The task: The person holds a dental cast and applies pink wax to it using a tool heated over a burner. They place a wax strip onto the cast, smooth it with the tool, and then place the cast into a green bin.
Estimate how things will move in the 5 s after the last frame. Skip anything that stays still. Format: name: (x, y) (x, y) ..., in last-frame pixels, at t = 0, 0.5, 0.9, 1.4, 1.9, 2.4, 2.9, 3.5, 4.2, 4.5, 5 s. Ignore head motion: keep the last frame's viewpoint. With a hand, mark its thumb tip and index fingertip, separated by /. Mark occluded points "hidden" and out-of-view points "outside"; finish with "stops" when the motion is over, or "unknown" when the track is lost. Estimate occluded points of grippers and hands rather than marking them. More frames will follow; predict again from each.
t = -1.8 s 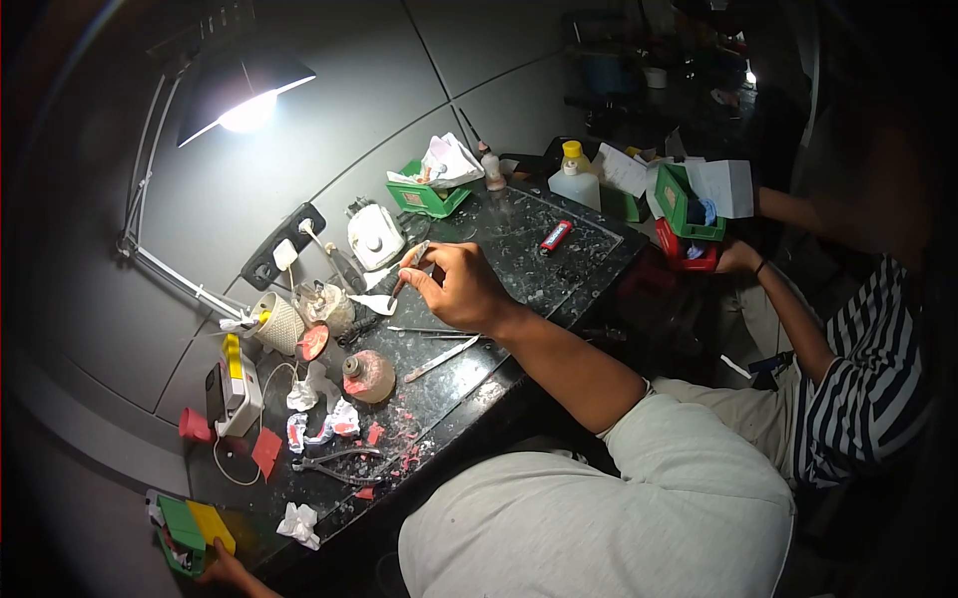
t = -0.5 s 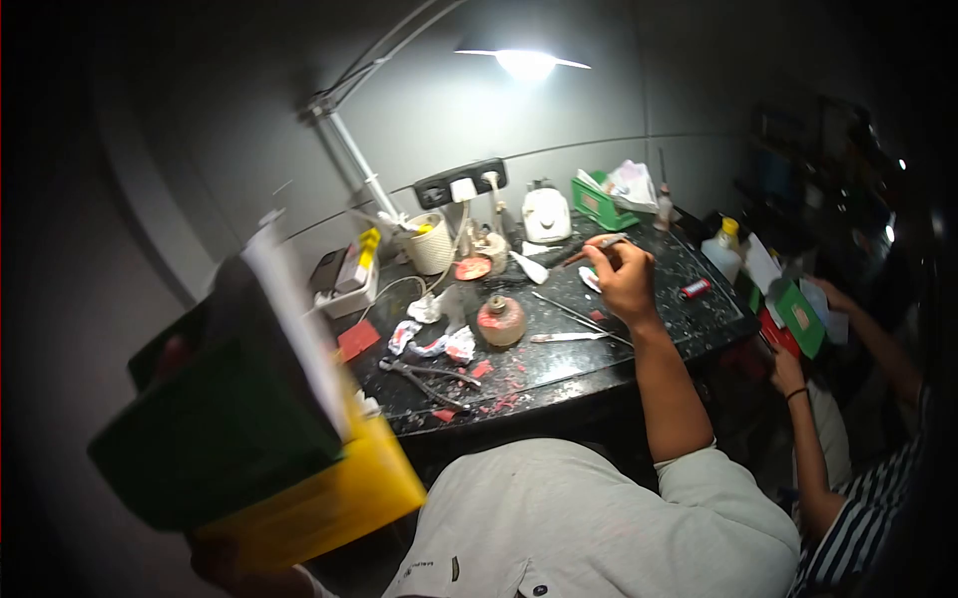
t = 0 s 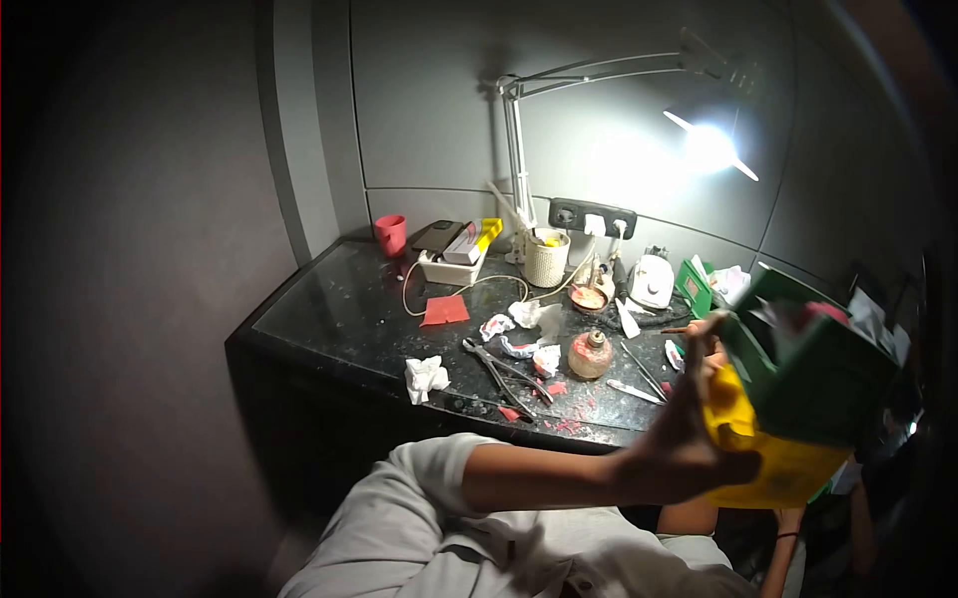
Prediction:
stacked green and yellow bins: (796, 389) (808, 460) (802, 465) (808, 482) (779, 567) stops
wooden-handled wax knife: (677, 330) (682, 328) (683, 326) (680, 326) (681, 328) (676, 329) (683, 274) (648, 284) (642, 289) (642, 289) (660, 303)
left hand: (746, 458)/(715, 312) (762, 516)/(777, 405) (758, 527)/(775, 417) (759, 535)/(785, 430) (742, 532)/(784, 457) (697, 517)/(687, 479) (475, 297)/(464, 301) (506, 268)/(495, 277) (525, 296)/(516, 301) (554, 358)/(557, 337) (551, 373)/(562, 339)
right hand: (691, 329)/(690, 328) (692, 322)/(691, 321) (692, 320)/(690, 320) (689, 322)/(688, 321) (691, 323)/(688, 324) (687, 324)/(685, 324) (699, 266)/(694, 266) (658, 274)/(654, 275) (651, 278)/(650, 280) (652, 278)/(651, 283) (672, 291)/(667, 293)

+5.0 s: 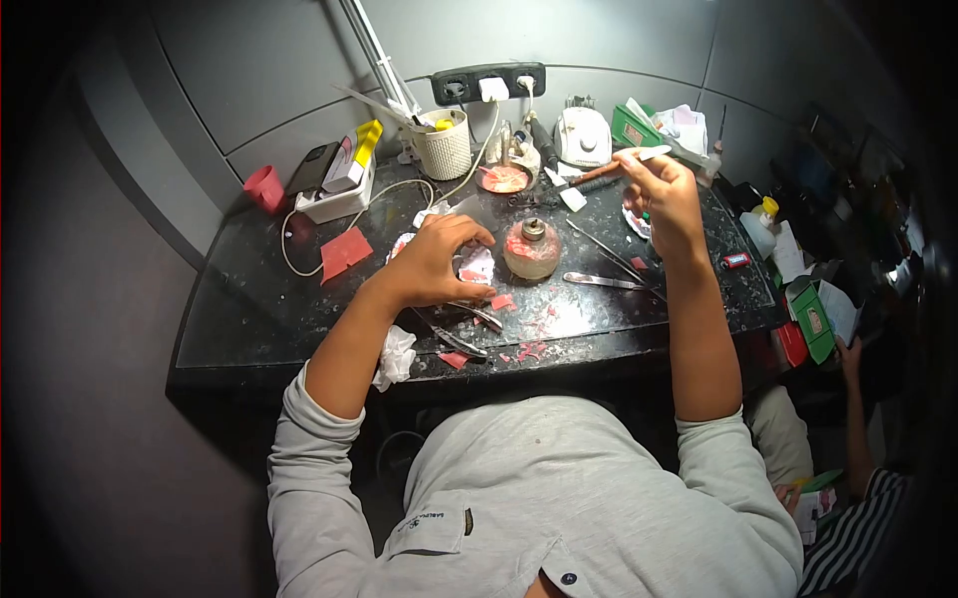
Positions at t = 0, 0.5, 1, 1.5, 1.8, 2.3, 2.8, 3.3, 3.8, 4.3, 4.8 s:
wooden-handled wax knife: (608, 167) (608, 181) (605, 182) (597, 187) (569, 209) (570, 209) (567, 211) (566, 208) (602, 187) (580, 173) (604, 180)
white dental cast with pink wax: (476, 268) (453, 226) (474, 228) (482, 248) (484, 247) (485, 245) (486, 250) (488, 251) (484, 247) stops
left hand: (488, 293)/(490, 243) (458, 194)/(461, 216) (474, 243)/(489, 200) (474, 274)/(494, 222) (476, 274)/(495, 219) (476, 273)/(495, 216) (477, 279)/(497, 221) (479, 281)/(498, 224) (480, 281)/(497, 218) stops
right hand: (621, 150)/(614, 153) (624, 167)/(615, 166) (619, 167)/(613, 170) (614, 171)/(606, 173) (593, 192)/(581, 187) (592, 193)/(582, 187) (585, 198)/(574, 193) (583, 199)/(572, 195) (619, 170)/(614, 170) (598, 172)/(593, 161) (621, 167)/(612, 166)

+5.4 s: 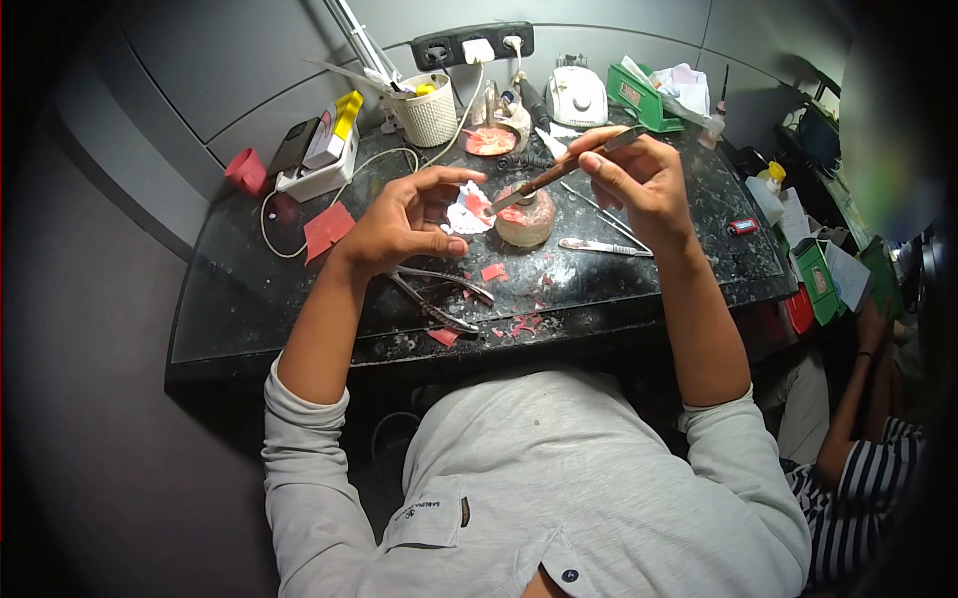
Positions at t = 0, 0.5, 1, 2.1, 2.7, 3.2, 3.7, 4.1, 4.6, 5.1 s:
wooden-handled wax knife: (563, 169) (562, 172) (558, 166) (594, 145) (567, 131) (581, 126) (583, 153) (538, 188) stops
white dental cast with pink wax: (469, 211) (466, 209) (469, 208) (430, 213) (431, 213) (438, 207) (455, 216) stops
left hand: (465, 250)/(481, 178) (462, 248)/(477, 176) (465, 248)/(480, 177) (402, 168)/(468, 201) (401, 170)/(464, 207) (403, 171)/(467, 195) (426, 192)/(474, 192) (433, 198)/(477, 203) stops
right hand: (589, 154)/(579, 149) (588, 156)/(576, 150) (581, 156)/(568, 149) (609, 129)/(605, 129) (584, 127)/(581, 117) (601, 116)/(594, 115) (607, 131)/(599, 130) (556, 177)/(552, 173) (554, 178)/(548, 171) (553, 181)/(551, 180)

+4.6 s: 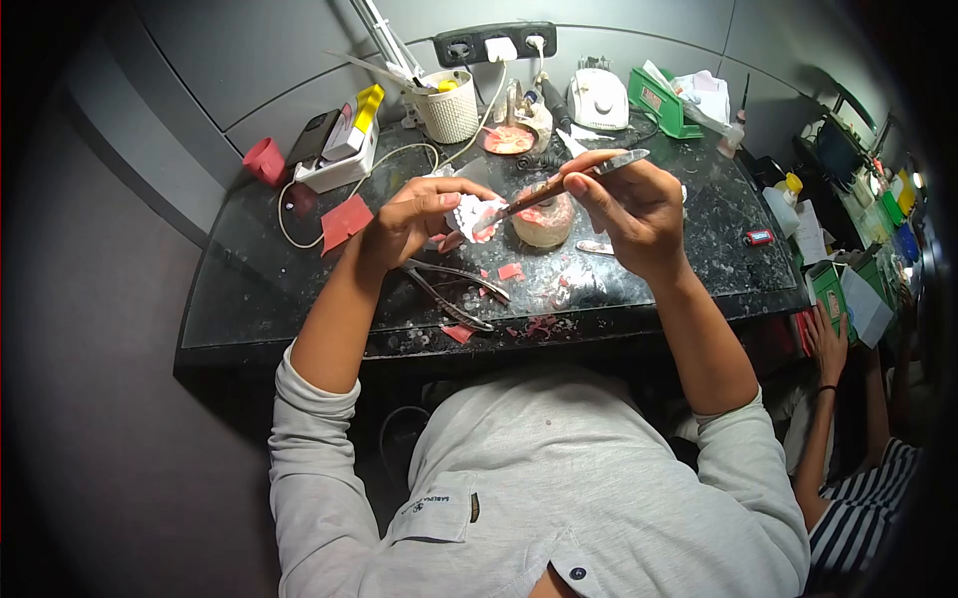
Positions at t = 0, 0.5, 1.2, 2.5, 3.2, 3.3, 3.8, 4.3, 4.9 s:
wooden-handled wax knife: (557, 188) (558, 190) (556, 186) (586, 161) (584, 135) (594, 130) (564, 176) (557, 184) (554, 182)
right hand: (575, 181)/(569, 174) (575, 184)/(572, 183) (572, 183)/(566, 175) (593, 155)/(589, 149) (594, 130)/(592, 122) (611, 122)/(607, 117) (590, 161)/(582, 157) (577, 172)/(572, 170) (569, 178)/(572, 180)

